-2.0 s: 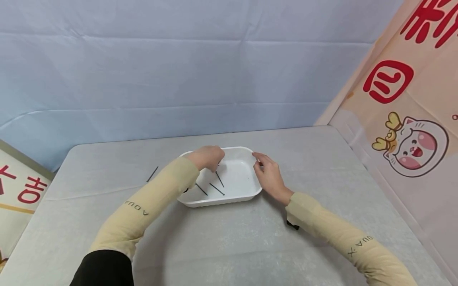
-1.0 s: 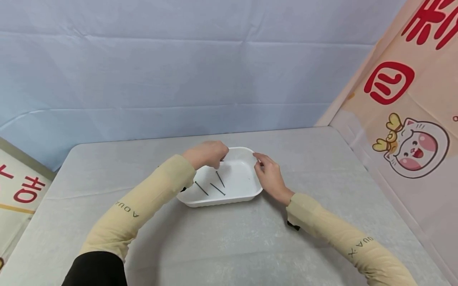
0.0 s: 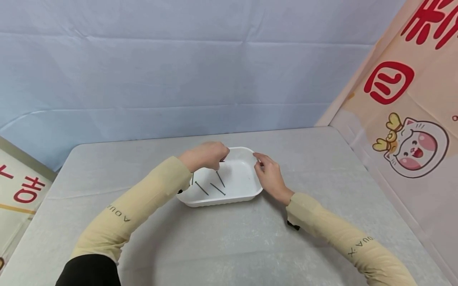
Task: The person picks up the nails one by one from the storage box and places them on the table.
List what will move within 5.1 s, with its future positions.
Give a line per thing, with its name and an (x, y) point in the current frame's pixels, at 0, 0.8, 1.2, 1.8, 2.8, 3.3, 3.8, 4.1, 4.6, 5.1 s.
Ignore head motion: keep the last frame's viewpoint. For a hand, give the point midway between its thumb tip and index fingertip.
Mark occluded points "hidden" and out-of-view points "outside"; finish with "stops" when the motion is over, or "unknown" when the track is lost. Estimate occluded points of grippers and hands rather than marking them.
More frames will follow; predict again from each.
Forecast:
long dark metal nail: (221, 161) (218, 163) (214, 163) (205, 164) (187, 166) (177, 168) (167, 171) (161, 171) (151, 171) (142, 172)
left hand: (224, 163) (220, 162) (215, 163) (206, 164) (187, 167) (179, 170) (168, 173) (163, 173) (156, 173) (149, 173)

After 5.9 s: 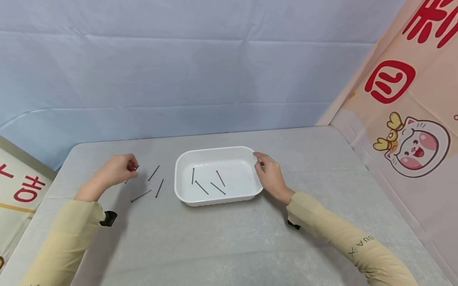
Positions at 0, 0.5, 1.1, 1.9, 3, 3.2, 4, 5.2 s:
long dark metal nail: (132, 174) (127, 176) (124, 179) stops
left hand: (142, 172) (138, 171) (134, 174) (129, 180) (138, 164) (142, 162) (164, 161) (184, 167)

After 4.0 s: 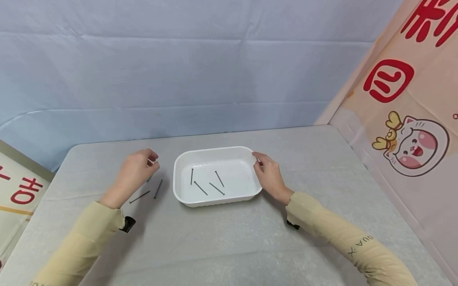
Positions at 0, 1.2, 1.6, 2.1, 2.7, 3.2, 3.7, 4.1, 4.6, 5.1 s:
left hand: (162, 161) (183, 167) stops
right hand: (260, 157) (260, 156) (260, 157) (259, 158) (259, 156) (250, 158) (241, 159) (233, 159) (224, 160) (222, 162)

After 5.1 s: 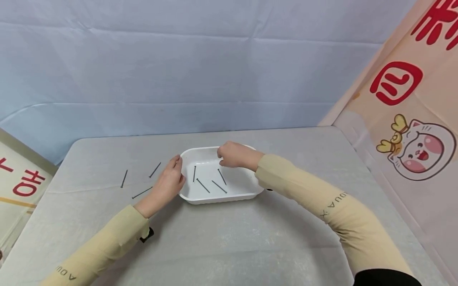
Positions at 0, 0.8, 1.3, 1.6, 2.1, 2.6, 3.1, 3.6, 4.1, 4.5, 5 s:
long dark metal nail: (223, 177) (223, 177) (223, 177) (223, 177) (223, 178) (225, 179) (226, 178) (226, 176) (228, 172) (231, 172) (236, 168)
right hand: (226, 160) (224, 164) (223, 167) (224, 168) (225, 173) (227, 172) (226, 173) (225, 173) (227, 171) (230, 170) (233, 166)

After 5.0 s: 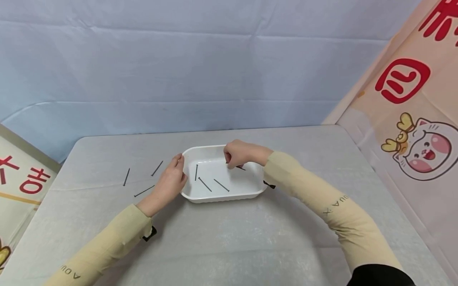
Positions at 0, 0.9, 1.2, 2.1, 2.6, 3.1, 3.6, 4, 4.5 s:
long dark metal nail: (238, 167) (247, 163) (248, 161) (263, 155) (271, 153) (277, 153) (281, 154) (283, 155) (282, 160)
right hand: (235, 165) (246, 160) (248, 159) (264, 151) (272, 148) (279, 147) (285, 149) (286, 151) (285, 156)

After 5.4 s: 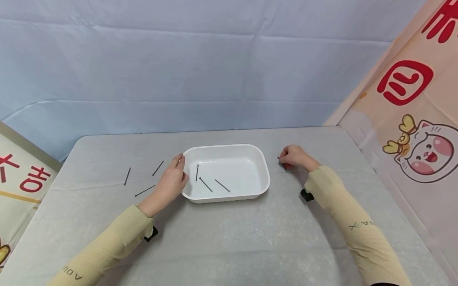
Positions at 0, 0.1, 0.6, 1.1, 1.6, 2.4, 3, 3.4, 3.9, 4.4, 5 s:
right hand: (287, 161) (286, 161) (287, 159) (280, 154) (275, 151) (267, 151) (258, 153) (252, 154) (241, 154) (230, 155) (218, 158)

